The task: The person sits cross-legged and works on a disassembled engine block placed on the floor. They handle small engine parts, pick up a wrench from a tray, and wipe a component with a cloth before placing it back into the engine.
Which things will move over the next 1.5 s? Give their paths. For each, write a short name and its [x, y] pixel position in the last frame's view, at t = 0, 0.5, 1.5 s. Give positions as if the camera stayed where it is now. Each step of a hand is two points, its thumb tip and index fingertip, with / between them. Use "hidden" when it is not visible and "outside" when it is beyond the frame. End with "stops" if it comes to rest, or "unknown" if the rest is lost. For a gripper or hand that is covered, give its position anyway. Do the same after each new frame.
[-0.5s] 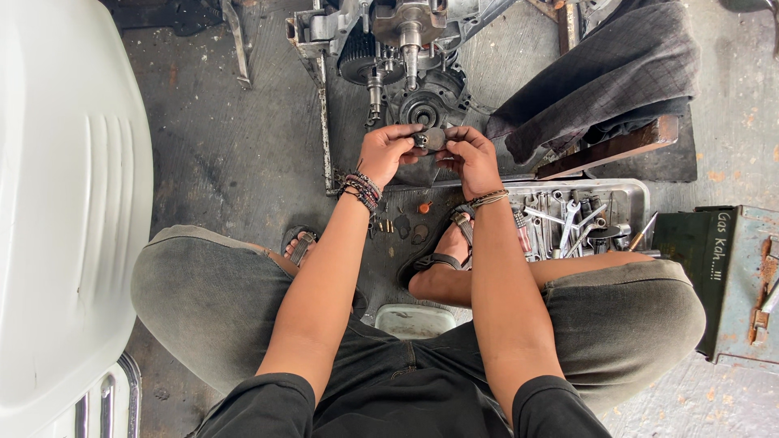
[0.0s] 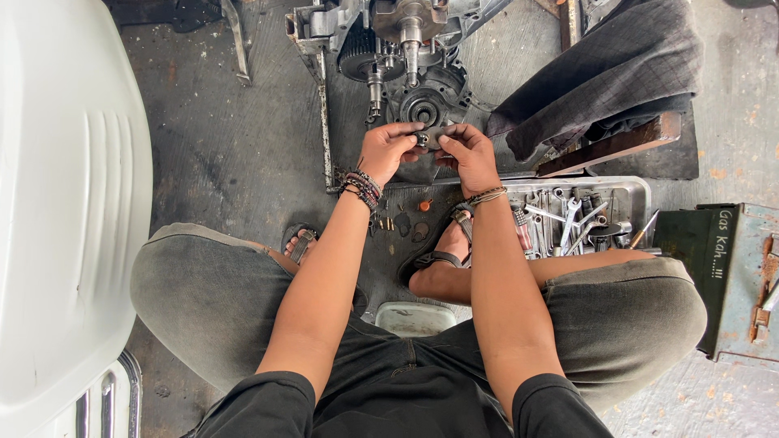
small cylindrical metal engine part: [430, 139] [422, 148] [388, 190]
left hand: [414, 139]/[421, 123] [408, 145]/[418, 135] [374, 191]/[382, 182]
right hand: [442, 137]/[444, 133] [433, 143]/[435, 145] [426, 218]/[434, 221]

